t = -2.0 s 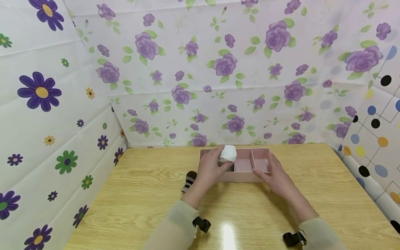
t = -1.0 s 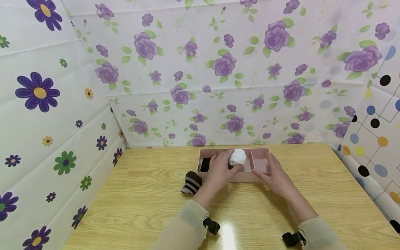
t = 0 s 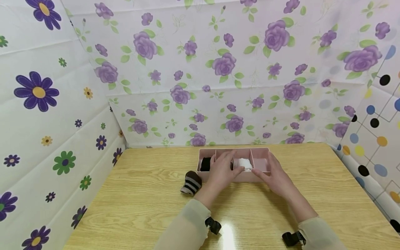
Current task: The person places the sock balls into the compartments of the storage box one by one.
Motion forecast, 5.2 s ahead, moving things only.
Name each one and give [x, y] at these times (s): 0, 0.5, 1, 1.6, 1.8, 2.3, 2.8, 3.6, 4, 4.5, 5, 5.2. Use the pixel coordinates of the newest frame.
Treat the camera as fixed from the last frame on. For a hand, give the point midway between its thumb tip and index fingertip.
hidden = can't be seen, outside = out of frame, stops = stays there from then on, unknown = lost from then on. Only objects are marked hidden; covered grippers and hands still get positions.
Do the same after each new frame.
left hand: [237, 157] [235, 156] [231, 155] [218, 156] [213, 160] [195, 168] [186, 177] [188, 181] stops
right hand: [257, 158] [257, 158] [257, 158] [257, 158] [257, 158] [260, 158] [267, 154] unknown

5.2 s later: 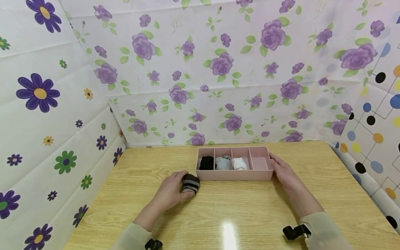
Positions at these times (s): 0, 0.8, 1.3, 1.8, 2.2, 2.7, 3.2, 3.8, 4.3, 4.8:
dark and grey striped sock ball: [190, 185] [189, 185] [186, 175] [203, 162] [217, 157] [234, 153] [247, 153] [254, 154] [255, 155] [256, 156]
left hand: [189, 181] [187, 181] [184, 173] [200, 160] [214, 154] [231, 151] [243, 150] [250, 151] [251, 152] [253, 152]

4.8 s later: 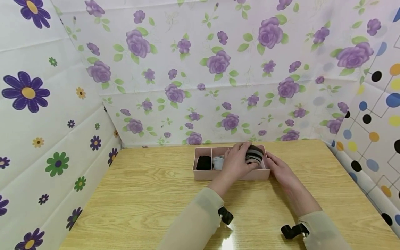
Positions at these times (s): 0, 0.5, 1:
left hand: [251, 152] [248, 153] [232, 148]

